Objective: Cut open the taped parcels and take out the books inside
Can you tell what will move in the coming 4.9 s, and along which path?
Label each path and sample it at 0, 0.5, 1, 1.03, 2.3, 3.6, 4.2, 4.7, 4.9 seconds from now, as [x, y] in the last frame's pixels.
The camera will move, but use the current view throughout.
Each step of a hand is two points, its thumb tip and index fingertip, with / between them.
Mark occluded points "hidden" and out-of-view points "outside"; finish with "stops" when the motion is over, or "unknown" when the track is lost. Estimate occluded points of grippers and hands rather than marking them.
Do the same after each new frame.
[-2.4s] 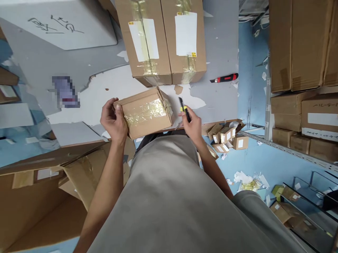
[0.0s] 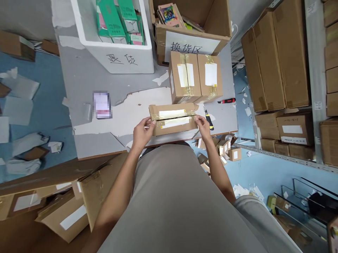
taped cardboard parcel: [173, 119] [175, 121] [175, 120] [175, 120] [174, 121] [180, 121] [181, 120] [181, 120] [182, 117]
left hand: [154, 122]/[151, 118] [159, 142]/[165, 141] [171, 148]/[168, 140] [173, 147]/[169, 138] [168, 127]/[169, 125] [184, 128]/[184, 126] [178, 121]/[173, 122] [180, 121]/[179, 122] [182, 119]/[179, 122]
right hand: [196, 116]/[194, 117] [196, 112]/[192, 105] [183, 116]/[182, 104] [183, 118]/[182, 106] [185, 120]/[185, 107] [196, 115]/[189, 105] [192, 111]/[189, 97] [193, 109]/[189, 98] [197, 107]/[190, 98]

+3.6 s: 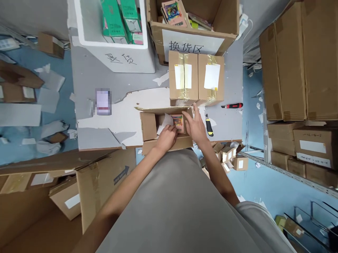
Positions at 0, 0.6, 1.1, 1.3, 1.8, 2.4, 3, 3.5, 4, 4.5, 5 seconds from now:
pink book with colorful cover: [178, 124] [177, 125] [178, 124] [176, 123] [187, 115] [196, 110] [196, 101] [203, 104] [203, 114] [199, 106] [200, 117]
white packing sheet: [164, 123] [169, 132] stops
left hand: [176, 133]/[178, 131] [174, 124]/[170, 124] [176, 125]/[174, 126] [173, 124]/[170, 127] [187, 120]/[178, 121] [195, 117]/[187, 100] [196, 121]/[189, 115] [205, 129]/[204, 118] [197, 122]/[189, 118] [201, 125]/[200, 119] [193, 121]/[184, 108]
right hand: [188, 121]/[182, 110] [186, 117]/[183, 101] [187, 114]/[183, 102] [189, 113]/[184, 103] [199, 121]/[198, 108] [209, 120]/[203, 116] [211, 114]/[208, 112] [208, 115]/[202, 118] [218, 119]/[205, 112] [199, 120]/[194, 113] [217, 122]/[205, 115]

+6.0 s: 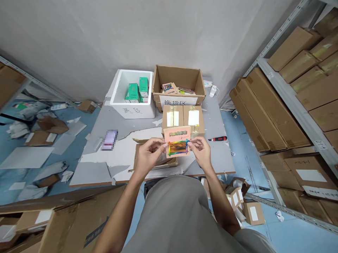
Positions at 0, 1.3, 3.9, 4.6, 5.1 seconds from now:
taped cardboard parcel: [156, 156] [156, 156] outside hidden hidden
pink book with colorful cover: [177, 141] [173, 157] hidden hidden hidden
white packing sheet: [152, 158] [152, 158] outside hidden hidden
left hand: [167, 145]/[163, 145] [164, 155]/[169, 151] outside outside [192, 227]/[190, 221]
right hand: [188, 143]/[189, 141] [183, 157]/[179, 155] outside outside [201, 241]/[199, 235]

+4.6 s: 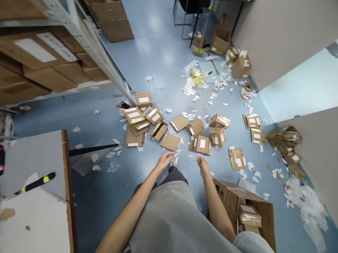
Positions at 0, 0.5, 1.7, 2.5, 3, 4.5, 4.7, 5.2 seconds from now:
taped cardboard parcel with white label: outside outside outside [42, 225] [72, 231] [55, 233] [57, 232] [63, 227]
left hand: [176, 155]/[175, 154] [74, 203]/[84, 198] outside outside outside outside outside outside
right hand: [199, 154]/[198, 157] [105, 178]/[114, 173] outside outside [11, 245]/[25, 235] outside/[37, 241] outside/[10, 245] outside/[19, 231]

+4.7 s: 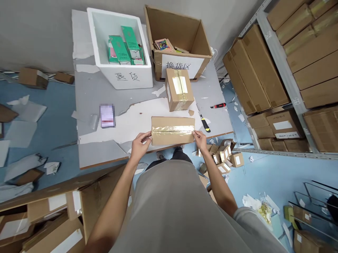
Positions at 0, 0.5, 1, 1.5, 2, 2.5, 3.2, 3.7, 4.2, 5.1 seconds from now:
taped cardboard parcel with white label: [173, 131] [174, 132] [186, 129] [181, 130] [165, 131] [154, 132] [174, 126] [174, 128] [176, 129] [177, 125]
taped cardboard parcel with white label: [179, 89] [179, 89] [179, 89] [179, 89] [179, 89] [179, 89] [179, 89] [179, 89] [179, 89] [190, 85]
left hand: [152, 137]/[152, 133] [158, 136]/[155, 132] [198, 146]/[200, 135] [178, 139]/[176, 127] [147, 138]/[144, 134] [126, 140]/[128, 142] [155, 137]/[156, 133] [156, 145]/[155, 144] [158, 134]/[157, 134] [188, 96]/[183, 95]
right hand: [193, 131]/[191, 132] [195, 131]/[193, 131] [207, 130]/[205, 132] [204, 129]/[203, 130] [185, 133]/[182, 129] [139, 145]/[142, 135] [193, 127]/[195, 127] [191, 135]/[195, 138] [195, 124]/[195, 127] [200, 95]/[196, 93]

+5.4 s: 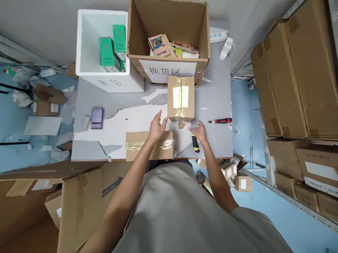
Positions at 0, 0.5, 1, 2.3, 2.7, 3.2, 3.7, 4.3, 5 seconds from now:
yellow and black utility knife: [195, 142] [194, 141] [177, 145] [135, 147] [133, 146] [179, 142] [189, 142] [191, 141] [179, 148]
taped cardboard parcel with white label: [150, 145] [152, 146] [153, 144] [148, 143] [149, 143] [152, 143] [151, 142] [151, 141] [151, 139]
left hand: [167, 117]/[162, 110] [133, 144]/[124, 136] [131, 149]/[131, 136] [128, 150]/[132, 141] [129, 149]/[132, 140] [130, 147]/[130, 139] [132, 140]/[129, 139] [132, 139]/[129, 139] [127, 138]/[127, 139]
right hand: [187, 127]/[197, 120] [193, 143]/[196, 137] [173, 143]/[177, 142] [131, 149]/[138, 144] [132, 147]/[136, 144] [171, 143]/[172, 143] [182, 142]/[179, 142] [183, 142]/[181, 141] [170, 143]/[177, 148]

